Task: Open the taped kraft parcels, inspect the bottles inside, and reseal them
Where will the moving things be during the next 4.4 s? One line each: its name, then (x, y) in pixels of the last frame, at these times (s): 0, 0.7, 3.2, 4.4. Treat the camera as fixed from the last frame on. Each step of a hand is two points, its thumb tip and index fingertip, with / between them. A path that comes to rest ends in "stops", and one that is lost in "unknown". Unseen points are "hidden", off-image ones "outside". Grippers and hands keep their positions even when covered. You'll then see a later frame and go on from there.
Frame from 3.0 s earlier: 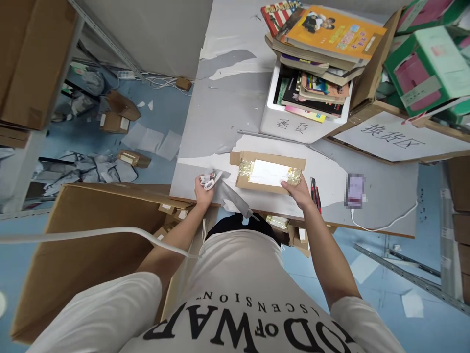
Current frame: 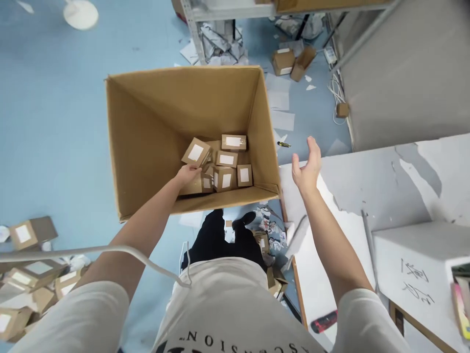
taped kraft parcel with white labels: (194, 184) hidden (222, 153) (226, 154)
right hand: (296, 155)/(307, 137) (214, 180)/(215, 175) (236, 148)/(233, 152) (237, 153)/(239, 153)

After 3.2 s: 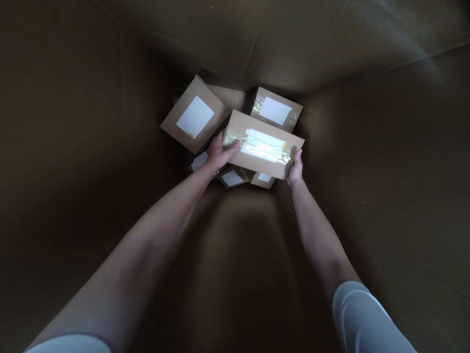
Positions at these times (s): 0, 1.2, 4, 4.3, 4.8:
taped kraft parcel with white labels: (263, 145) (266, 146) (199, 122) (199, 119) (213, 137)
right hand: (303, 149)/(283, 147) (295, 156)/(295, 152) unknown

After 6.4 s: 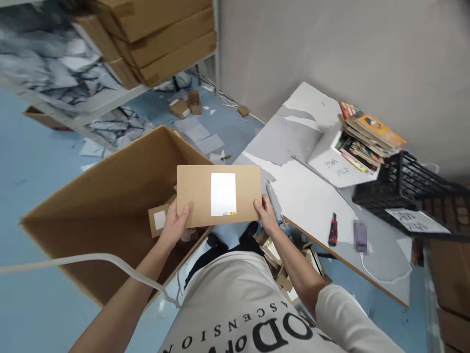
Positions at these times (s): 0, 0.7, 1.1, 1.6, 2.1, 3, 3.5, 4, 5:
taped kraft parcel with white labels: (219, 194) (318, 196) (322, 196) (320, 195) (316, 195) (325, 198) (322, 195) (320, 196) (324, 201)
left hand: (188, 205)/(185, 196) (303, 187)/(292, 182) (305, 186)/(298, 182) (304, 186)/(297, 181) (292, 191)/(284, 183) (313, 180)/(303, 183) (311, 181)/(299, 185) (306, 177)/(297, 182) (308, 185)/(299, 185)
right hand: (255, 202)/(255, 198) (340, 216)/(334, 214) (342, 215)/(335, 214) (341, 213)/(334, 213) (329, 226)/(331, 221) (352, 213)/(345, 217) (344, 206)/(341, 213) (350, 214)/(338, 212) (350, 216)/(343, 217)

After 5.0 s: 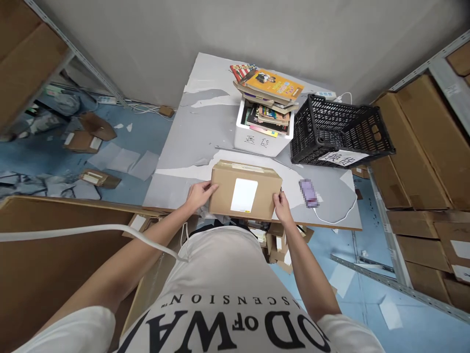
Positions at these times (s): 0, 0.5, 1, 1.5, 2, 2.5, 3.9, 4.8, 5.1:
taped kraft parcel with white labels: (245, 191) (243, 187) (243, 186) (244, 190) (242, 188) (242, 190) (242, 187) (246, 177) (246, 174)
left hand: (217, 186)/(215, 186) (223, 184)/(221, 181) (214, 204)/(213, 192) (214, 190)/(215, 190) (219, 177)/(212, 188) (214, 206)/(215, 198) (215, 204)/(214, 196) (221, 173)/(216, 185) (223, 170)/(216, 180)
right hand: (274, 194)/(272, 196) (269, 188)/(268, 195) (261, 215)/(265, 205) (271, 200)/(271, 199) (269, 188)/(270, 196) (264, 213)/(267, 201) (264, 211)/(266, 201) (271, 180)/(273, 188) (273, 178)/(271, 184)

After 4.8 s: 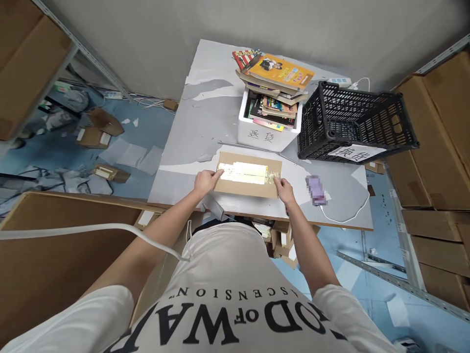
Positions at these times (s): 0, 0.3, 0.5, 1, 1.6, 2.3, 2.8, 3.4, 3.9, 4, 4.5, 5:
red and black utility knife: (287, 197) (288, 196) (288, 195) (299, 173) (231, 159) (243, 165) (302, 177) (299, 186) (295, 186) (292, 193) (297, 201) (283, 185)
left hand: (223, 171)/(217, 182) (225, 167)/(218, 178) (224, 167)/(217, 167) (238, 191)/(242, 182) (238, 190)/(242, 181) (238, 191)/(242, 181) (239, 190)/(242, 181) (241, 193)/(238, 160) (241, 192)/(238, 160) (241, 193)/(237, 160) (239, 181)/(232, 154) (223, 157)/(223, 155)
right hand: (275, 178)/(277, 186) (278, 175)/(275, 181) (289, 190)/(290, 191) (295, 182)/(298, 178) (244, 171)/(229, 165) (251, 171)/(235, 167) (312, 182)/(292, 176) (293, 189)/(294, 179) (293, 198)/(292, 185) (290, 201)/(288, 189) (301, 209)/(299, 201) (287, 189)/(286, 189)

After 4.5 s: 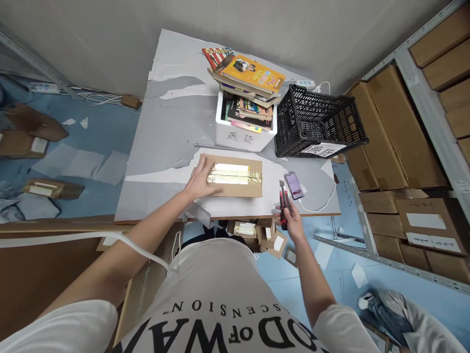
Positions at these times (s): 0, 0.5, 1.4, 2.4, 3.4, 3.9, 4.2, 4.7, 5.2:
taped kraft parcel with white labels: (233, 176) (231, 177) (231, 186) (233, 182) (227, 182) (225, 184) stops
red and black utility knife: (283, 205) (269, 191) (256, 156) (272, 194) (267, 198) (266, 204) (266, 207) (267, 220) (263, 201)
left hand: (223, 188)/(213, 159) (203, 163)/(203, 161) (211, 219)/(207, 214) (200, 171)/(197, 169) (226, 205)/(224, 174) (226, 205)/(222, 175) (225, 205)/(222, 175) (226, 205)/(222, 176) (222, 208)/(223, 195)
right hand: (284, 208)/(282, 200) (270, 190)/(270, 189) (257, 159)/(256, 156) (271, 194)/(270, 191) (266, 201)/(269, 188) unknown

